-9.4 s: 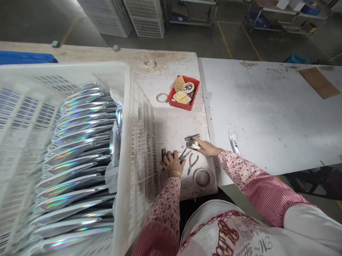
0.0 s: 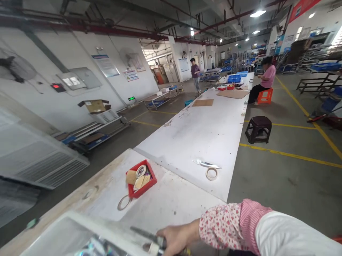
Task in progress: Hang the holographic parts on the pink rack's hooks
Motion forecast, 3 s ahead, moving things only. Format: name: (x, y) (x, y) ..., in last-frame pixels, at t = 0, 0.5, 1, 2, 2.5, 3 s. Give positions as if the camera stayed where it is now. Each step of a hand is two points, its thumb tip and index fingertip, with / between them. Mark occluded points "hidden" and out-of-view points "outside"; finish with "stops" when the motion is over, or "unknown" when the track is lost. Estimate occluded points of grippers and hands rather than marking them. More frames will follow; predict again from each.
white basket of holographic parts: (77, 240) outside outside (186, 203) stops
bunch of pliers and hand tools: (151, 240) (186, 254) outside hidden hidden outside
right hand: outside/(154, 252) outside outside unknown

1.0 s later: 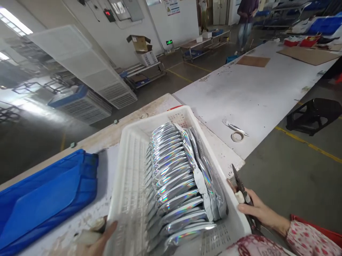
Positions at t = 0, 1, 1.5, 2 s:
white basket of holographic parts: (171, 185) (210, 145) stops
bunch of pliers and hand tools: (243, 197) hidden hidden (178, 208)
metal tube tool with white pieces: (92, 231) (161, 204) (156, 254) outside
left hand: (117, 218)/(112, 217) (168, 194)/(170, 195) (155, 236)/(156, 246) outside

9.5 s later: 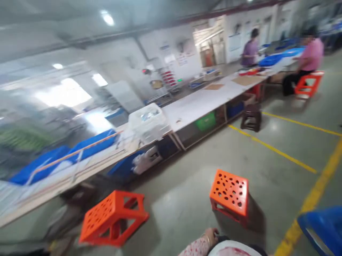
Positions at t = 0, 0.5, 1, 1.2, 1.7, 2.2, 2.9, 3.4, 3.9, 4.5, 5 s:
orange plastic stool: (230, 193) (206, 185) hidden hidden hidden hidden hidden hidden hidden hidden hidden
pink rack with hooks: (77, 162) (77, 162) (77, 162) (77, 162) (77, 162) (77, 162) (57, 168) (56, 170) (55, 173) (59, 173) (55, 173)

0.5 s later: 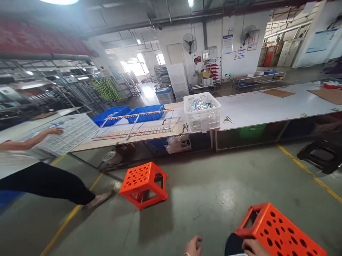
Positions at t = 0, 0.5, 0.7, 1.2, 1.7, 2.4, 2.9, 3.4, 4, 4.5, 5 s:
pink rack with hooks: (134, 125) (134, 125) (134, 125) (134, 125) (134, 125) (124, 123) (123, 124) (122, 125) (124, 127) (122, 126) (121, 125)
left hand: (196, 252)/(202, 242) (180, 193)/(182, 190) (176, 176)/(177, 177) (155, 146)/(156, 148) (142, 136)/(141, 139) (130, 125)/(130, 128) (125, 138)/(125, 141) (123, 136)/(124, 139) (128, 124)/(127, 124) (126, 122)/(126, 126) (123, 119)/(123, 123)
right hand: (247, 255)/outside (202, 171)/(201, 174) (191, 158)/(189, 160) (175, 143)/(175, 145) (170, 127)/(172, 126) (161, 124)/(164, 128) unknown

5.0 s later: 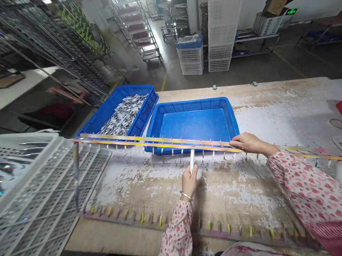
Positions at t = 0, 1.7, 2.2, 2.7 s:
pink rack with hooks: (191, 181) (202, 167) (268, 159) hidden
right hand: (230, 142)/(236, 148) (276, 237)/(271, 229) outside outside

